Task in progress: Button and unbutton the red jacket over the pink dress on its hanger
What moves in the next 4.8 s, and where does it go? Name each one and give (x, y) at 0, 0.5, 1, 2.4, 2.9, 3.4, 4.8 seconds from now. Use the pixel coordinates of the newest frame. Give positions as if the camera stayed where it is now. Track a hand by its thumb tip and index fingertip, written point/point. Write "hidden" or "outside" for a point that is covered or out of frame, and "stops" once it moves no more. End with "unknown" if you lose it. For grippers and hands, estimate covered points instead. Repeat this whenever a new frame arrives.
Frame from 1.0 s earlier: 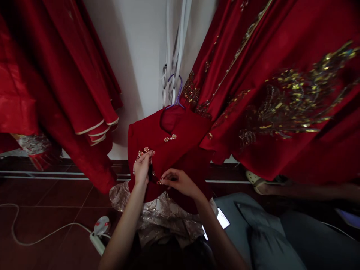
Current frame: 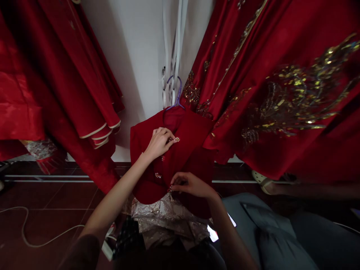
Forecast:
red jacket with flower clasps: (172, 158) (171, 159) (157, 158) (136, 171) stops
pink brocade dress: (168, 218) (168, 218) (168, 218) (176, 187) (179, 191) (179, 192) (183, 188)
left hand: (177, 141)/(176, 140) (170, 135)/(170, 131) (143, 130)/(143, 116) (137, 128)/(139, 129) (167, 141)/(166, 144) (177, 149)/(174, 153) (136, 135)/(139, 139)
right hand: (173, 189)/(171, 186) (178, 124)/(176, 122) (193, 126)/(198, 131) (224, 133)/(222, 132) (208, 147)/(205, 145) (228, 140)/(225, 138) (210, 117)/(209, 118)

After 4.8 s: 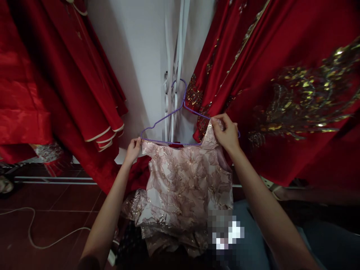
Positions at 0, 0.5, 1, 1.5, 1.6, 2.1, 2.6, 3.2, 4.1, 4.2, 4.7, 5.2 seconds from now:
red jacket with flower clasps: (138, 175) (138, 175) (138, 175) (138, 175) (138, 175) (136, 177) (130, 164) (148, 158) (144, 150) (145, 149) (148, 151) (151, 154)
pink brocade dress: (186, 194) (185, 194) (185, 194) (186, 194) (186, 195) (183, 193) (183, 192) (181, 199) (171, 206) stops
left hand: (139, 138)/(141, 142) (142, 144)/(143, 146) (135, 143)/(136, 142) (140, 134)/(141, 132) (148, 128)/(149, 127) (142, 162)/(142, 159) (133, 133)/(132, 135) (172, 116)/(170, 116) (160, 128)/(152, 133) (161, 128)/(152, 133) (160, 129)/(155, 134) (164, 135)/(160, 134)

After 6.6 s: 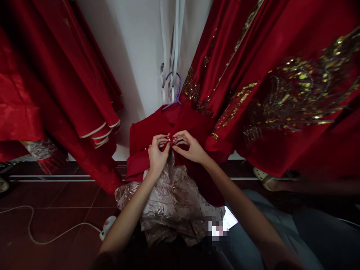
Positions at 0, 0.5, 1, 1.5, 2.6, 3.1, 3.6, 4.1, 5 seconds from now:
red jacket with flower clasps: (174, 126) (172, 126) (172, 127) (172, 128) (166, 147) (164, 149) (174, 148) (173, 151) (173, 152)
left hand: (169, 144)/(167, 137) (170, 144)/(170, 141) (173, 143)/(172, 144) (174, 145)/(175, 146) (147, 191)/(146, 175) (160, 185)/(163, 168) (178, 201)/(176, 186) (152, 160)/(147, 155) (154, 159)/(152, 153)
right hand: (175, 147)/(175, 138) (176, 141)/(175, 137) (176, 141)/(173, 137) (176, 143)/(175, 137) (187, 165)/(188, 158) (217, 137)/(219, 135) (164, 160)/(159, 155) (161, 159)/(158, 155) (158, 157)/(154, 153)

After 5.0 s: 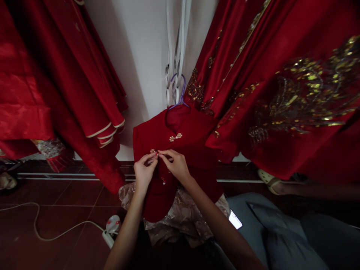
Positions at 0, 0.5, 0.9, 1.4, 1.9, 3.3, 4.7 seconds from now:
left hand: (158, 158)/(156, 153) (155, 167)/(153, 158) (162, 183)/(166, 176) (164, 173)/(164, 171) (164, 177)/(164, 175) (167, 179)/(167, 175) (157, 154)/(159, 152)
right hand: (162, 157)/(158, 153) (167, 156)/(167, 154) (176, 180)/(176, 174) (175, 174)/(175, 172) (169, 173)/(168, 171) (178, 175)/(174, 171) (178, 181)/(176, 179)

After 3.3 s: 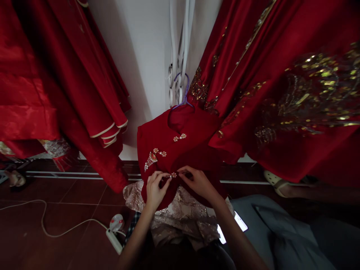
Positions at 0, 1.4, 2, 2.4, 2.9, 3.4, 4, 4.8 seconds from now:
red jacket with flower clasps: (178, 157) (176, 157) (180, 159) (180, 159) (169, 165) (138, 155) (144, 180) (144, 180)
pink brocade dress: (181, 214) (181, 214) (181, 214) (181, 214) (181, 214) (181, 214) (187, 189) (184, 192)
left hand: (170, 180)/(170, 176) (160, 154)/(162, 152) (182, 142)/(182, 138) (183, 139)/(182, 139) (154, 129)/(153, 113) (138, 124)/(140, 123) (148, 130)/(149, 126) (149, 147)/(150, 146)
right hand: (181, 175)/(177, 172) (181, 182)/(180, 180) (190, 190)/(188, 187) (190, 179)/(188, 176) (184, 120)/(199, 119) (212, 127)/(221, 133) (215, 124)/(215, 124) (219, 155)/(219, 154)

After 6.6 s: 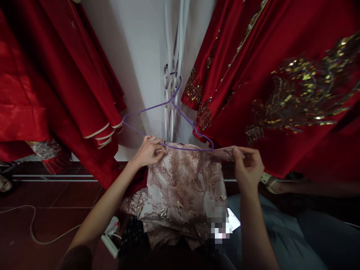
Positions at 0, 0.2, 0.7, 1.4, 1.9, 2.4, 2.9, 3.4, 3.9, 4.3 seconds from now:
red jacket with flower clasps: (140, 181) (140, 181) (140, 181) (140, 181) (140, 181) (140, 181) (140, 181) (140, 181) (131, 178) (128, 161)
pink brocade dress: (184, 195) (184, 195) (187, 193) (187, 189) (189, 190) (189, 190) (187, 189) (181, 188) stops
purple wire hanger: (172, 102) (171, 101) (178, 102) (187, 101) (186, 100) (186, 100) (185, 100) (181, 101) stops
left hand: (164, 152)/(165, 154) (164, 153)/(163, 155) (186, 153)/(185, 156) (137, 135)/(139, 135) (138, 135)/(141, 138) (147, 135)/(150, 138) (135, 139)/(140, 138) unknown
right hand: (235, 151)/(237, 150) (234, 148)/(235, 147) (215, 122)/(214, 121) (224, 113)/(226, 116) (225, 112)/(227, 115) (223, 114)/(225, 117) (222, 114)/(224, 117) (209, 124)/(210, 126) (211, 124)/(211, 126) (213, 123)/(213, 125)

